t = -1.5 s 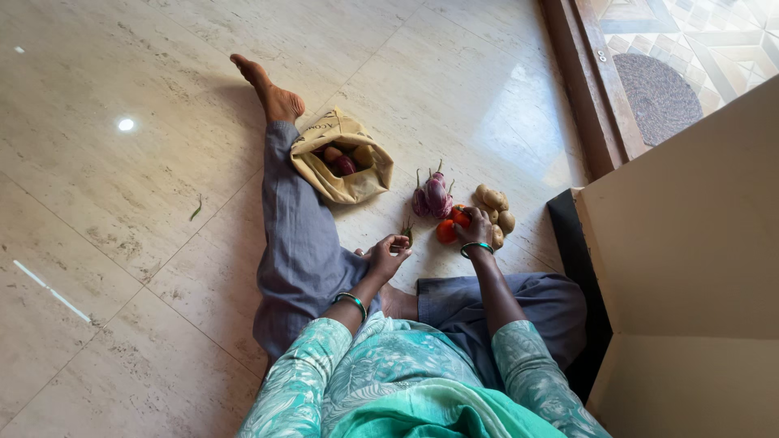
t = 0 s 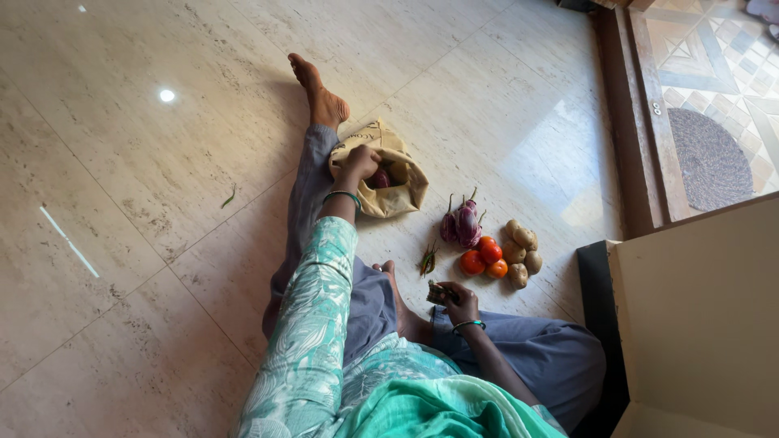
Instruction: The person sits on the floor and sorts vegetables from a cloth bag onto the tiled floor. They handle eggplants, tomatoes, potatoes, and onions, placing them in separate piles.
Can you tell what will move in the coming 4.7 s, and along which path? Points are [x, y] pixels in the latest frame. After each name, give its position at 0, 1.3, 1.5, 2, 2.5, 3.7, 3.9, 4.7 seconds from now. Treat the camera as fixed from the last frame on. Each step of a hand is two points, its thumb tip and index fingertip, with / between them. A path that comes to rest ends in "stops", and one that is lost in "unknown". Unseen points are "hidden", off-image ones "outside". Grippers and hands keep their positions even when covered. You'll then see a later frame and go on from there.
small pale onion: hidden hidden [369, 189] [408, 244] [424, 270] [425, 267] [429, 273] [434, 280]
small dark rag: [438, 293] [438, 292] [439, 290] [446, 283] [443, 286] [443, 278] [446, 279] [450, 285]
left hand: [376, 162]/[384, 156] [367, 189]/[370, 186] [374, 201]/[371, 174] [414, 249]/[409, 240] [433, 274]/[428, 267] [435, 270]/[427, 257] [436, 277]/[434, 260] [440, 287]/[438, 262]
right hand: [441, 295]/[438, 285] [441, 292]/[437, 283] [443, 290]/[439, 280] [447, 282]/[444, 270] [445, 288]/[439, 272] [442, 283]/[438, 266] [445, 287]/[440, 267] [449, 291]/[445, 268]

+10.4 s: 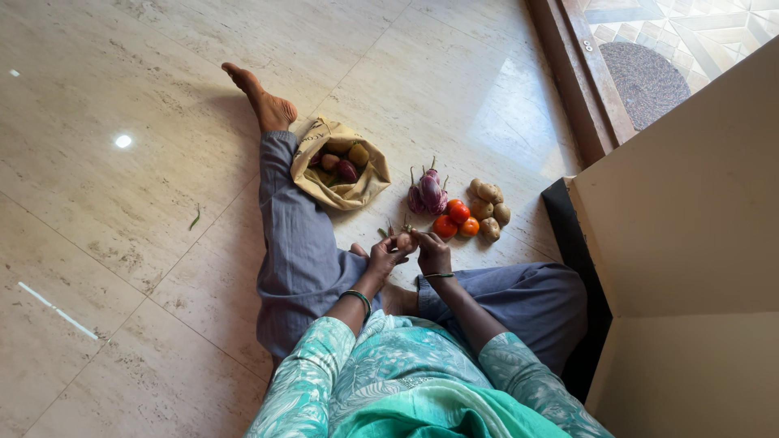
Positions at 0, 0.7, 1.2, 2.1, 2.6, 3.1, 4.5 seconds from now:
small pale onion: [404, 241] [397, 237] [407, 247] [405, 245] [408, 249] [412, 254] [412, 271]
small dark rag: [419, 237] [414, 242] [422, 246] [422, 248] [424, 249] [428, 252] [430, 259]
left hand: [410, 245]/[406, 235] [407, 241]/[398, 226] [418, 254]/[411, 236] [413, 250]/[404, 235] [416, 258]/[403, 240] [420, 264]/[407, 249] [423, 271]/[425, 264]
right hand: [423, 242]/[413, 230] [419, 248]/[410, 234] [419, 249]/[415, 234] [421, 250]/[416, 235] [425, 252]/[417, 235] [425, 255]/[416, 242] [423, 252]/[423, 242]

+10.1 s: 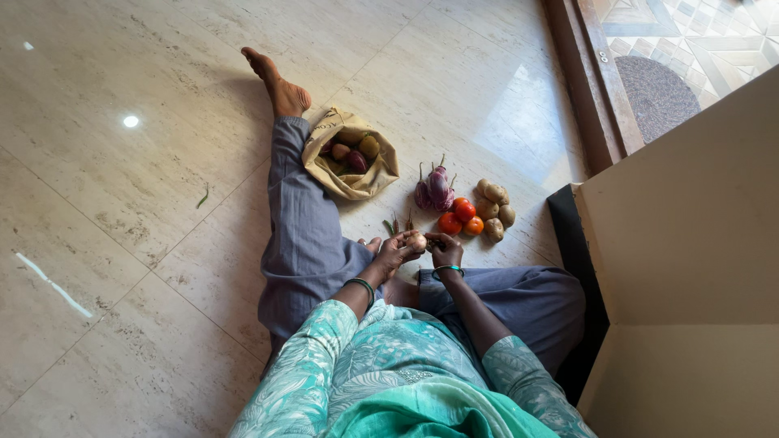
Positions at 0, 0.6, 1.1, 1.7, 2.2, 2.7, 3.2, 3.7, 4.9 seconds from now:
small pale onion: [416, 241] [421, 251] [449, 250] [441, 253] stops
small dark rag: [432, 243] [430, 252] [461, 248] [458, 251] [453, 253] [472, 255] [468, 245] [466, 246] [447, 234]
left hand: [419, 242]/[419, 230] [426, 249]/[424, 242] [424, 252]/[424, 245] [425, 257]/[425, 249] [428, 276]/[434, 261] [348, 167]/[345, 150] [334, 154]/[324, 126] [327, 144]/[324, 136] [389, 225]/[381, 214]
right hand: [432, 241]/[426, 233] [418, 260]/[422, 240] [441, 260]/[451, 239] [442, 262]/[452, 243] [442, 260]/[452, 244] [476, 255]/[472, 242] [470, 244]/[467, 234] [467, 244]/[465, 233] [450, 231]/[448, 221]

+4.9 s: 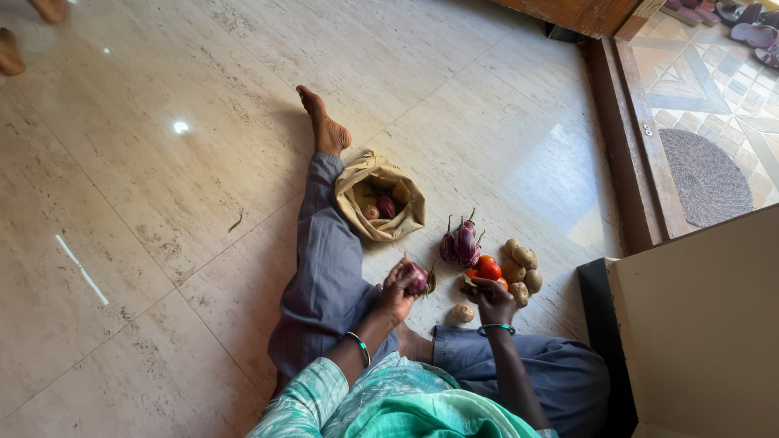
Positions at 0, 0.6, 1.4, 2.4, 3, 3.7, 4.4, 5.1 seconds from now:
purple eggplant: [415, 280] [423, 297] [428, 299] [425, 288] [427, 294] [431, 300] [425, 294] [428, 289]
small dark rag: [472, 291] [439, 296] [439, 297] [435, 294] [437, 296] [439, 295] [433, 299] [438, 293]
left hand: [414, 273]/[407, 259] [439, 310]/[434, 285] [441, 313]/[439, 290] [442, 301]/[434, 268] [442, 309]/[437, 275] [445, 317]/[444, 289] [442, 308]/[435, 275] [445, 303]/[435, 277]
right hand: [476, 288]/[476, 277] [440, 299]/[431, 286] [446, 302]/[433, 287] [442, 301]/[432, 287] [443, 302]/[434, 291] [446, 300]/[438, 290] [439, 308]/[428, 294] [445, 303]/[433, 289]

